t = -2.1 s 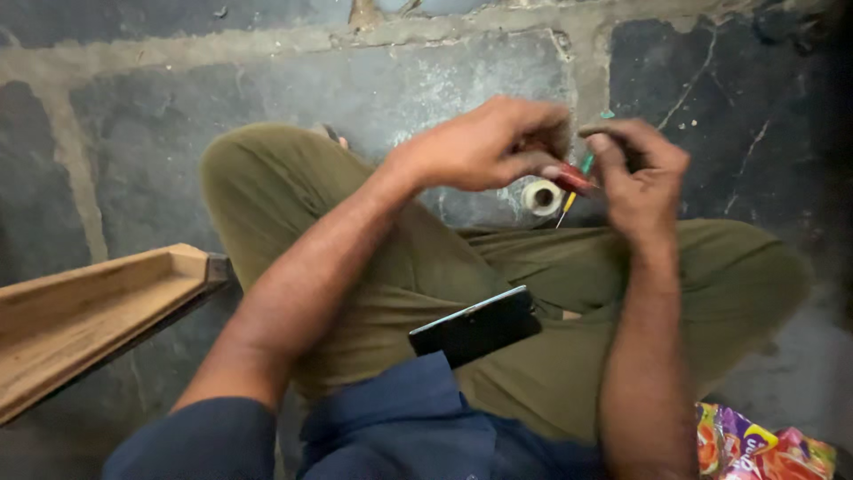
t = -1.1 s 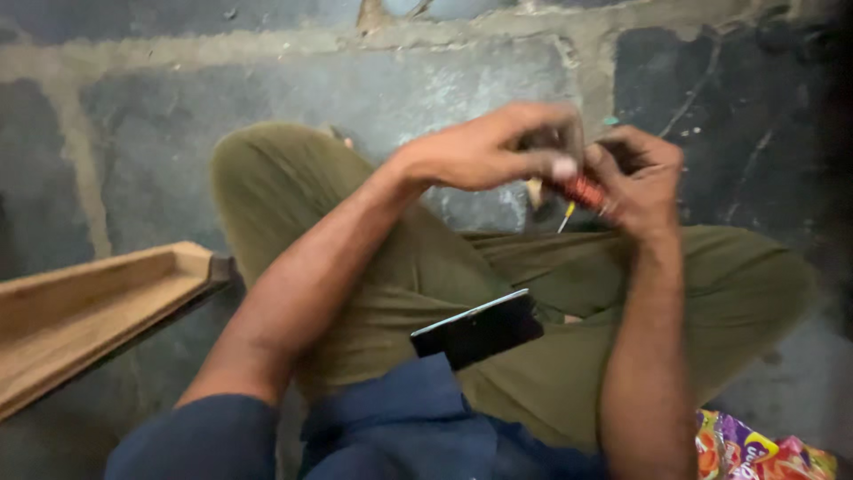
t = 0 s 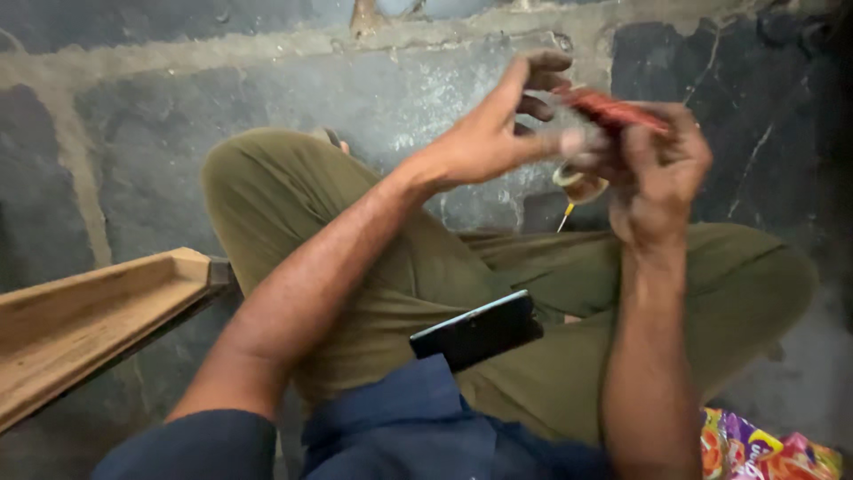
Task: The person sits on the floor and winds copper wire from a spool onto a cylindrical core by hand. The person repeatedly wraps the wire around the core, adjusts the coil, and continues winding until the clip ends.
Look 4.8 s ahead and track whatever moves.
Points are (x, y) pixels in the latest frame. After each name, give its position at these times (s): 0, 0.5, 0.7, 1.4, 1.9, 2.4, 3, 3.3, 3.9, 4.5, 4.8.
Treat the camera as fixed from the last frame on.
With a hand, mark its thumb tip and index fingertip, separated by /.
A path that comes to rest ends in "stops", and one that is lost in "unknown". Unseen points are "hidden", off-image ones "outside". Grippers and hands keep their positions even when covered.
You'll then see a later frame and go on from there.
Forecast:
wound copper wire bundle: (616, 113) (684, 92) (673, 87) (652, 116) (756, 78) (594, 205) (598, 384) (710, 191) (648, 215) (722, 237) (686, 210)
small cream wire spool: (580, 183) (566, 156) (553, 145) (482, 42) (507, 137) (498, 100) (467, 106) (518, 288) (525, 276) (493, 273) (510, 324)
left hand: (572, 149)/(561, 65) (575, 192)/(583, 131) (576, 166)/(574, 128) (513, 75)/(498, 14) (497, 148)/(527, 122) (511, 130)/(503, 95) (503, 163)/(493, 98) (538, 340)/(552, 275) (546, 324)/(544, 251) (510, 291)/(502, 250) (524, 346)/(532, 314)
right hand: (645, 130)/(634, 115) (705, 132)/(684, 104) (701, 117)/(663, 108) (645, 126)/(666, 117) (749, 112)/(755, 97) (596, 211)/(592, 183) (627, 362)/(626, 326) (696, 210)/(737, 197) (645, 239)/(693, 193) (758, 256)/(705, 243) (716, 208)/(683, 211)

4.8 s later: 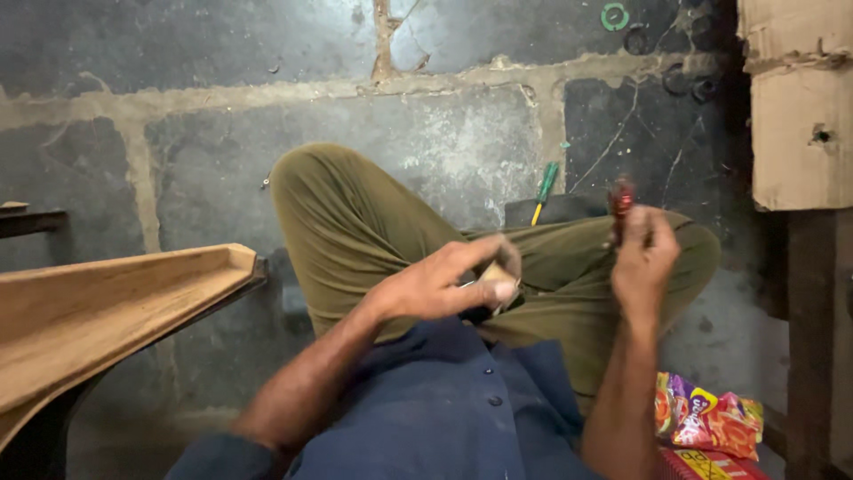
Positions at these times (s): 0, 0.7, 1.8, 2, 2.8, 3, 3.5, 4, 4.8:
wound copper wire bundle: (622, 209) (556, 212) (532, 211) (530, 242) (558, 232) (537, 241) (543, 270) (510, 245) (672, 369)
small cream wire spool: (498, 281) (492, 189) (478, 196) (474, 198) (474, 198) (474, 198) (474, 198) hidden hidden
left hand: (509, 291)/(513, 275) (495, 194)/(487, 171) (518, 227)/(520, 195) (518, 255)/(533, 227) (537, 236)/(545, 225) (529, 257)/(532, 236) (501, 277)/(539, 269) (489, 173)/(507, 202) (460, 202)/(468, 175)
right hand: (641, 206)/(621, 211) (567, 219)/(567, 197) (546, 249)/(548, 239) (549, 261)/(550, 252) (566, 261)/(565, 263) (566, 244)/(566, 231) (541, 287)/(554, 262) (513, 267)/(535, 254) (712, 380)/(696, 356)

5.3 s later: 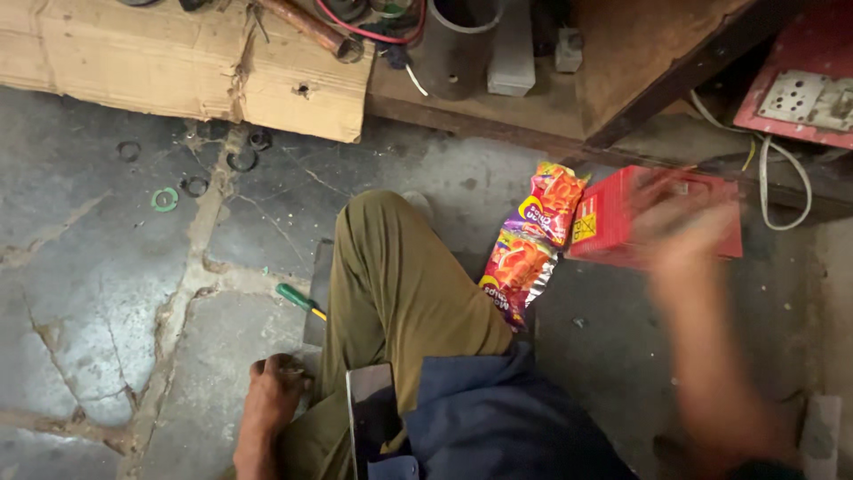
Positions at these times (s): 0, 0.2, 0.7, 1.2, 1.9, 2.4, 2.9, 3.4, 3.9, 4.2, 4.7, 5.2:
small cream wire spool: (293, 372) (286, 365) (262, 341) (197, 326) (206, 324) (213, 328) (210, 329) (206, 322) (198, 319) (216, 330) (179, 339) (198, 328)
loose copper wire strand: hidden hidden hidden hidden hidden hidden hidden hidden (246, 238) (264, 212) (275, 234) (263, 252)
left hand: (302, 382)/(287, 359) (305, 371)/(295, 354) (271, 348)/(253, 329) (217, 333)/(186, 311) (198, 331)/(209, 300) (182, 338)/(222, 307) (173, 344)/(214, 309) (221, 321)/(204, 301) (223, 327)/(191, 318) (240, 329)/(206, 319) (153, 350)/(183, 333) (189, 328)/(201, 323)
right hand: (696, 175)/(670, 181) (828, 69)/(803, 70) (342, 306)/(326, 280) (224, 303)/(202, 298) (233, 324)/(211, 304) (232, 321)/(215, 306) (224, 318)/(221, 299) (225, 306)/(227, 299) (263, 225)/(261, 229) (280, 190)/(281, 195) (261, 206)/(263, 195) (234, 310)/(237, 302)

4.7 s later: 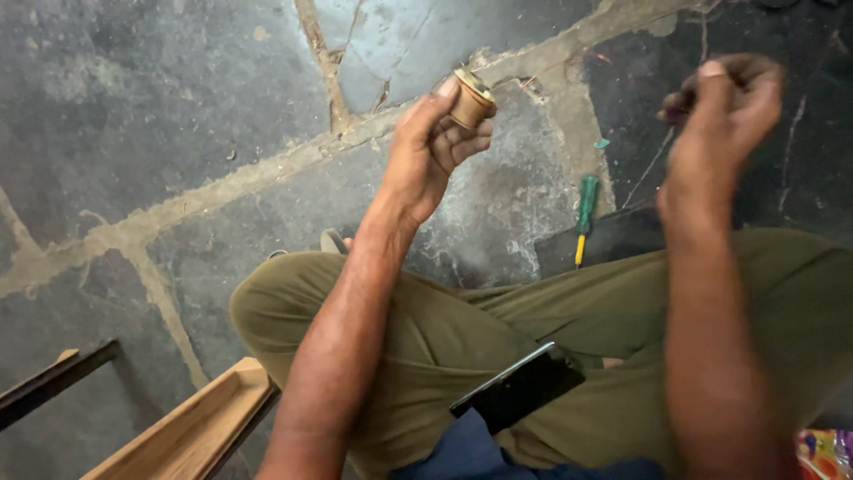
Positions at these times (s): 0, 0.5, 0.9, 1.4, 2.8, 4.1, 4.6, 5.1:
small cream wire spool: (471, 101) (496, 114) (521, 129) (530, 116) (584, 95) (498, 159) (496, 163) hidden
loose copper wire strand: (660, 113) (629, 119) (604, 123) (571, 129) (531, 188) (687, 116) (738, 127) (671, 177)
left hand: (447, 85)/(472, 93) (492, 106)/(494, 105) (518, 156)/(509, 107) (516, 136)/(511, 86) (522, 147)/(492, 59) (514, 176)/(511, 143) (502, 177)/(504, 148) (516, 166)/(515, 157)
right hand: (709, 71)/(727, 59) (532, 135)/(541, 130) (520, 161)/(526, 95) (536, 146)/(539, 87) (630, 80)/(565, 73) (827, 60)/(779, 62) outside (741, 75)/(721, 74)

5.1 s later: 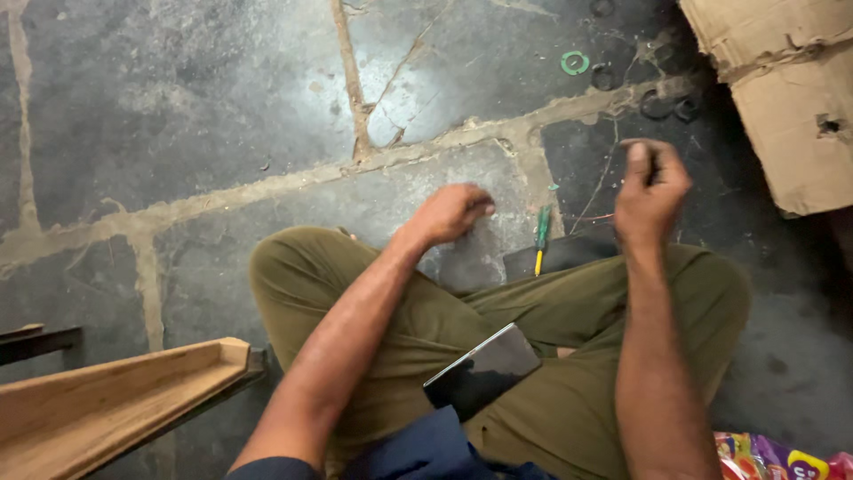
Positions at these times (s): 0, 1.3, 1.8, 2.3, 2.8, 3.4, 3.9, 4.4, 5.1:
small cream wire spool: hidden hidden (508, 222) (487, 199) (483, 162) (469, 162) (458, 177) (459, 176) (514, 246)
loose copper wire strand: (602, 217) hidden hidden (596, 191) hidden hidden (511, 218) (569, 196) (677, 157)
left hand: (491, 211)/(490, 206) (511, 217)/(514, 211) (524, 235)/(533, 194) (489, 212)/(504, 191) (507, 184)/(504, 154) (482, 158)/(479, 152) (452, 164)/(470, 175) (452, 161)/(453, 172) (453, 178)/(457, 152)
right hand: (639, 148)/(628, 149) (529, 187)/(540, 193) (551, 178)/(547, 193) (703, 145)/(668, 159) (747, 142)/(701, 155) (502, 217)/(509, 215) (493, 226)/(490, 220) (508, 211)/(500, 204) (684, 151)/(662, 170)

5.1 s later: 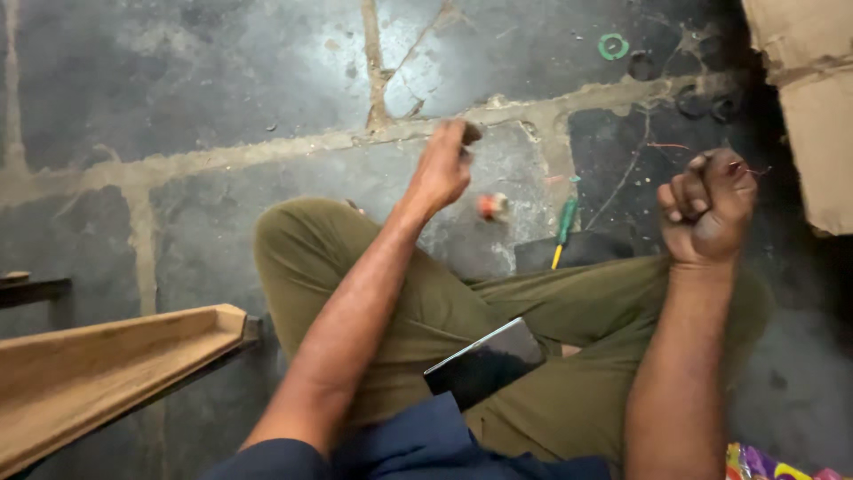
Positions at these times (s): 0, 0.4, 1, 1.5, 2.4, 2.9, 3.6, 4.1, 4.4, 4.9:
loose copper wire strand: (713, 160) (618, 178) (556, 190) (551, 178) (560, 186) (475, 114) (538, 173) (531, 167) (525, 164) (513, 125)
left hand: (470, 158)/(476, 131) (541, 177)/(549, 184) (539, 174)/(546, 151) (543, 195)/(550, 157) (558, 209)/(559, 196) (463, 120)/(479, 103) (536, 171)/(524, 200) (546, 176)/(540, 193) (538, 178)/(534, 176) (509, 128)/(525, 122)
right hand: (722, 154)/(694, 172) (589, 164)/(585, 180) (584, 166)/(568, 183) (603, 157)/(587, 119) (581, 175)/(565, 149) (491, 210)/(489, 192) (548, 176)/(556, 178) (546, 164)/(546, 163) (547, 165)/(550, 158) (500, 206)/(536, 138)

